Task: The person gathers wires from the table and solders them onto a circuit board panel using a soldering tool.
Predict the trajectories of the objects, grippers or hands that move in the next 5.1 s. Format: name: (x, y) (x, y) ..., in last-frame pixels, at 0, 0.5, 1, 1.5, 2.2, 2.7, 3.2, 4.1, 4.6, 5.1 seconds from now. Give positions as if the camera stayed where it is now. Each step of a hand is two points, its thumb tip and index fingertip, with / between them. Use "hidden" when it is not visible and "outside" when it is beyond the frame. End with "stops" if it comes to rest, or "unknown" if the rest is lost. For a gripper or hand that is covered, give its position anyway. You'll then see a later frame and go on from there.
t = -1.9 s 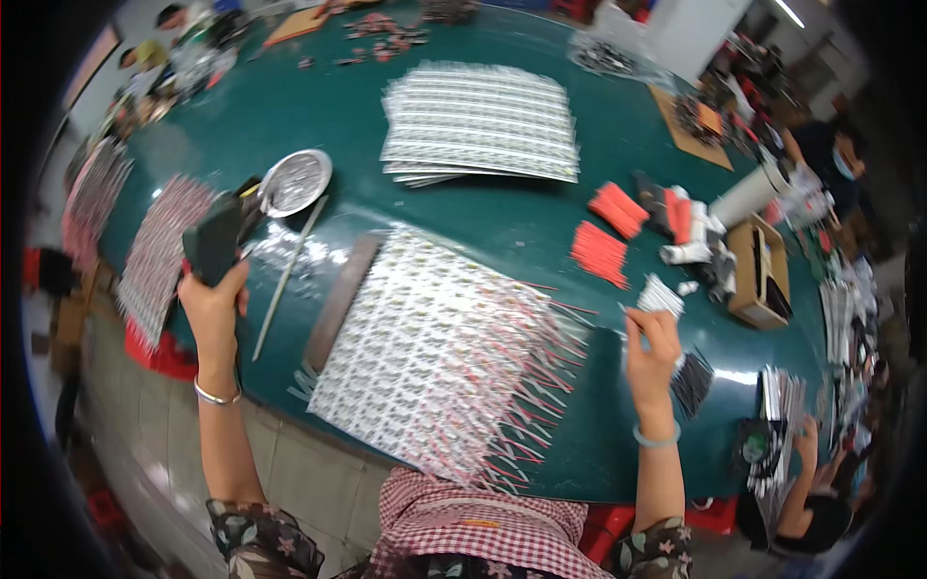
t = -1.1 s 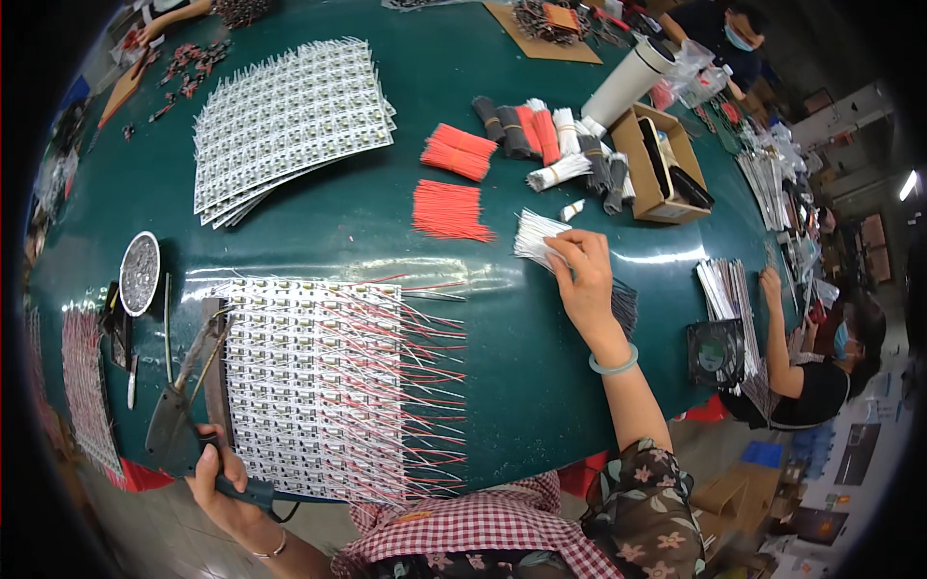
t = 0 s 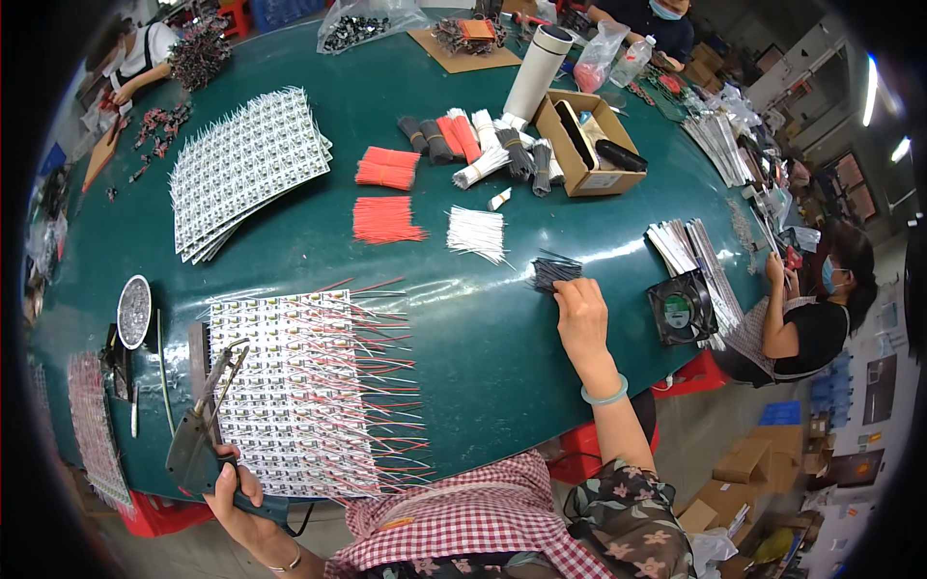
dark green soldering gun: (193, 446) (197, 441) (201, 438) (202, 441) (202, 430) (232, 402) (255, 393) (251, 401) (265, 390) (249, 406)
small bunch of black wires: (558, 284) (561, 283) (557, 284) (484, 259) (360, 287) (295, 311) stops
left hand: (222, 465)/(219, 448) (227, 460)/(222, 444) (232, 458)/(225, 442) (233, 459)/(228, 442) (233, 449)/(212, 422) (258, 416)/(244, 402) (273, 407)/(260, 396) (269, 412)/(258, 401) (280, 406)/(271, 404) (276, 421)/(260, 406)
right hand: (560, 295)/(559, 285) (568, 288)/(568, 280) (567, 295)/(561, 285) (513, 291)/(504, 285) (389, 285)/(366, 278) (317, 315)/(295, 304) stops

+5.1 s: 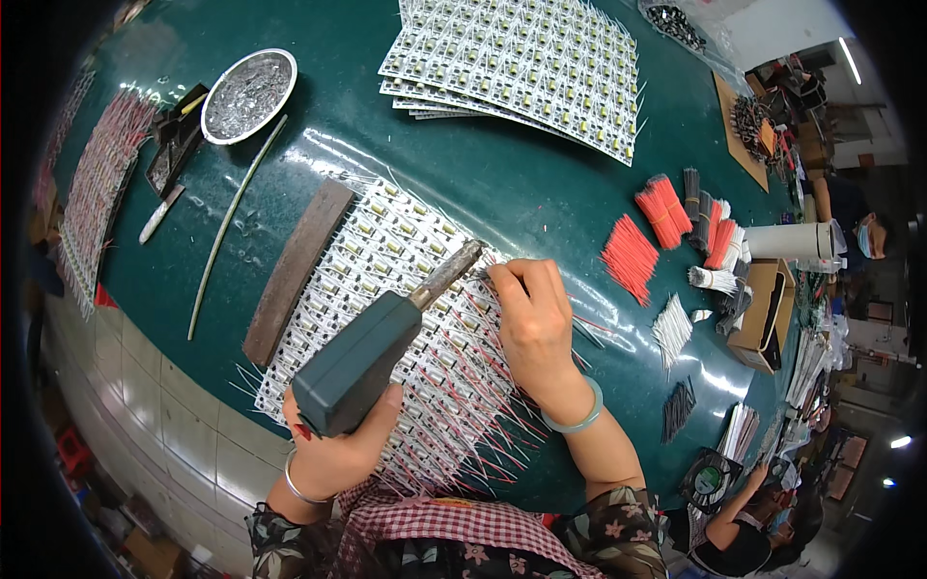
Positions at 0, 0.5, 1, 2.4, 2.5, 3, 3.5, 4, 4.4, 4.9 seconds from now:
dark green soldering gun: (364, 355) (324, 343) (376, 369) (367, 376) (375, 372) (362, 387) (371, 387) (363, 395) (362, 398) (353, 404)
small bunch of black wires: (485, 271) (484, 280) (476, 287) (480, 288) (480, 288) (466, 302) (465, 303) (466, 300) (467, 301) (457, 319)
left hand: (396, 399)/(382, 366) (364, 397)/(342, 336) (394, 402)/(382, 380) (389, 410)/(372, 382) (394, 406)/(380, 381) (383, 416)/(369, 394) (383, 417)/(373, 398) (384, 423)/(372, 405) (380, 426)/(368, 403) (370, 431)/(359, 412)
right hand: (506, 297)/(499, 267) (505, 309)/(499, 280) (501, 318)/(487, 283) (502, 316)/(493, 291) (501, 316)/(493, 290) (486, 328)/(477, 306) (486, 331)/(477, 301) (483, 329)/(478, 300) (485, 328)/(478, 302) (478, 349)/(469, 322)

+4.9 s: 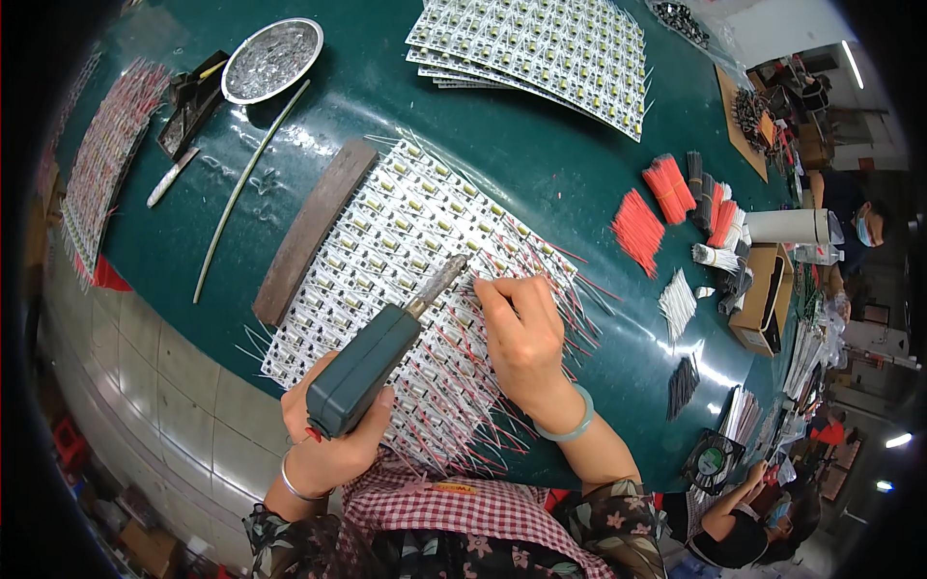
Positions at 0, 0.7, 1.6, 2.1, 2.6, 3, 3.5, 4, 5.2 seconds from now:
dark green soldering gun: (368, 363) (380, 366) (359, 382) (365, 385) (340, 392) (307, 356) (296, 354) (309, 354) (275, 358)
small bunch of black wires: (474, 281) (471, 282) (462, 297) (459, 301) (461, 297) (454, 299) (542, 286) (616, 269) (595, 230)
left hand: (385, 392)/(375, 372) (387, 399)/(377, 387) (377, 409)/(366, 388) (377, 414)/(365, 397) (371, 428)/(358, 407) (334, 387)/(319, 358) (324, 384)/(296, 356) (340, 387)/(319, 362) (332, 402)/(334, 391)
right hand: (493, 312)/(486, 283) (490, 305)/(480, 284) (482, 328)/(474, 300) (480, 329)/(471, 300) (482, 324)/(469, 301) (464, 331)/(459, 304) (551, 302)/(548, 281) (619, 291)/(618, 277) (583, 273)/(590, 265)

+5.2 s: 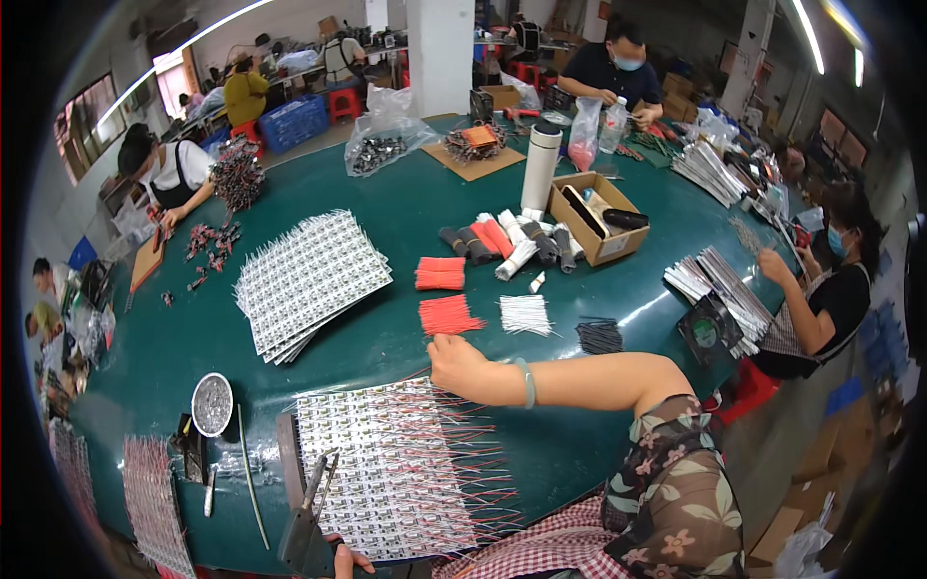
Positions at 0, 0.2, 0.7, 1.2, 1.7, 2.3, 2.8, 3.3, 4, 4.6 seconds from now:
dark green soldering gun: (304, 538) (302, 549) (318, 551) (298, 541) (298, 532) (311, 537) (301, 532) (314, 538) (305, 536) (316, 541)
small bunch of black wires: (430, 346) (429, 346) (427, 348) (425, 349) (417, 354) (427, 356) (432, 359) (435, 369) (427, 367) (438, 370)
left hand: (356, 550)/(347, 541) (339, 557)/(319, 548) (355, 556)/(336, 546) (345, 555)/(341, 555) (337, 548)/(327, 546) (349, 550)/(342, 552) (330, 540)/(319, 531) (350, 543)/(343, 540) (349, 558)/(344, 538) (350, 547)/(342, 543)
right hand: (453, 373)/(452, 364) (439, 373)/(440, 369) (460, 368)/(460, 362) (441, 376)/(440, 367) (434, 382)/(435, 371) (448, 383)/(449, 374) (452, 382)/(455, 372) (461, 383)/(461, 376) (452, 382)/(454, 374) (463, 390)/(464, 381)

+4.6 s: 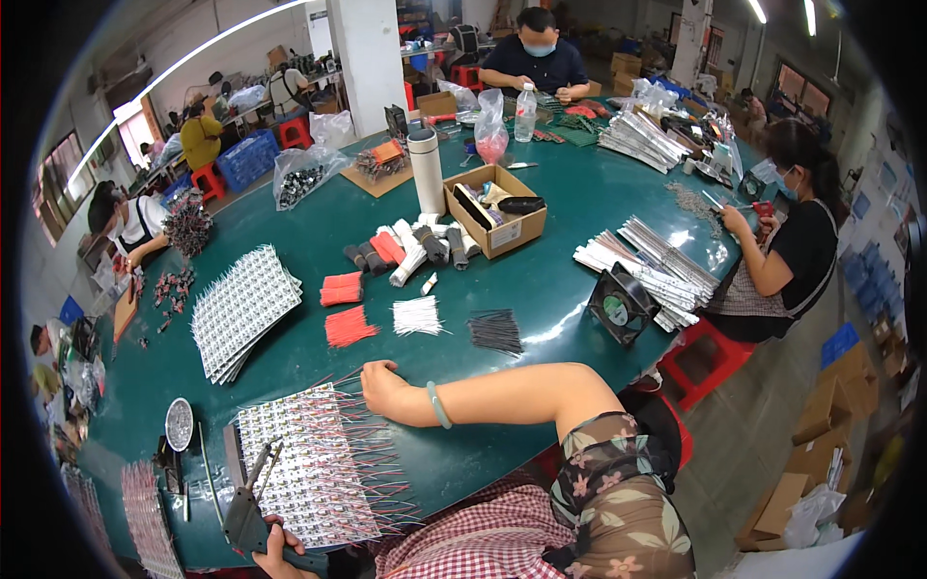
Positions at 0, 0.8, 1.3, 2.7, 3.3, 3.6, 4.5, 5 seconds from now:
dark green soldering gun: (246, 518) (246, 517) (246, 520) (295, 533) (304, 528) (297, 535) (290, 548) (305, 549)
small bunch of black wires: (358, 373) (363, 370) (337, 375) (312, 462) (310, 461) (310, 462) (305, 463) (315, 475)
left hand: (273, 525)/(268, 522) (278, 529)/(282, 525) (269, 525)/(264, 517) (315, 539)/(304, 536) (319, 535)/(308, 531) (317, 539)/(304, 534) (311, 549)/(295, 544) (323, 553)/(309, 549)
right hand: (383, 389)/(385, 381) (387, 388)/(389, 380) (361, 398)/(361, 393) (331, 462)/(311, 456) (331, 461)/(310, 456) (329, 462)/(310, 458) (323, 472)/(311, 465) (334, 473)/(313, 470)

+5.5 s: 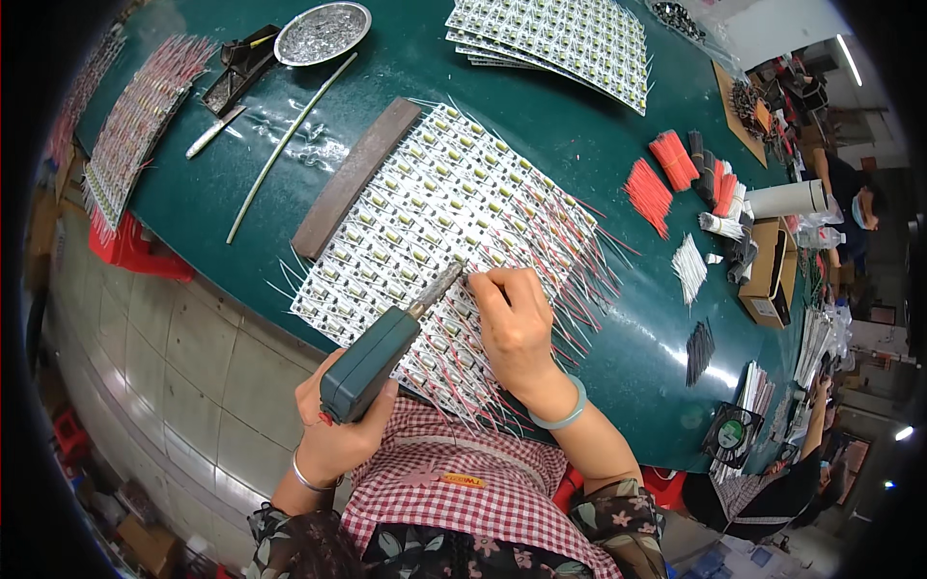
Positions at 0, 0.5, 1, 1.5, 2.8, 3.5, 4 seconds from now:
dark green soldering gun: (372, 359) (377, 357) (360, 367) (359, 376) (349, 389) (358, 393) (340, 401)
small bunch of black wires: (468, 276) (468, 275) (471, 276) (460, 293) (453, 305) (447, 310) (446, 311)
left hand: (389, 385)/(378, 362) (391, 384)/(380, 366) (380, 392)/(368, 369) (377, 401)/(366, 381) (369, 409)/(356, 388) (370, 414)/(357, 400) (360, 425)/(350, 404)
right hand: (489, 303)/(479, 275) (488, 302)/(480, 272) (490, 303)/(480, 274) (479, 315)/(469, 290) (473, 330)/(463, 304) (467, 336)/(456, 307) (466, 334)/(456, 307)

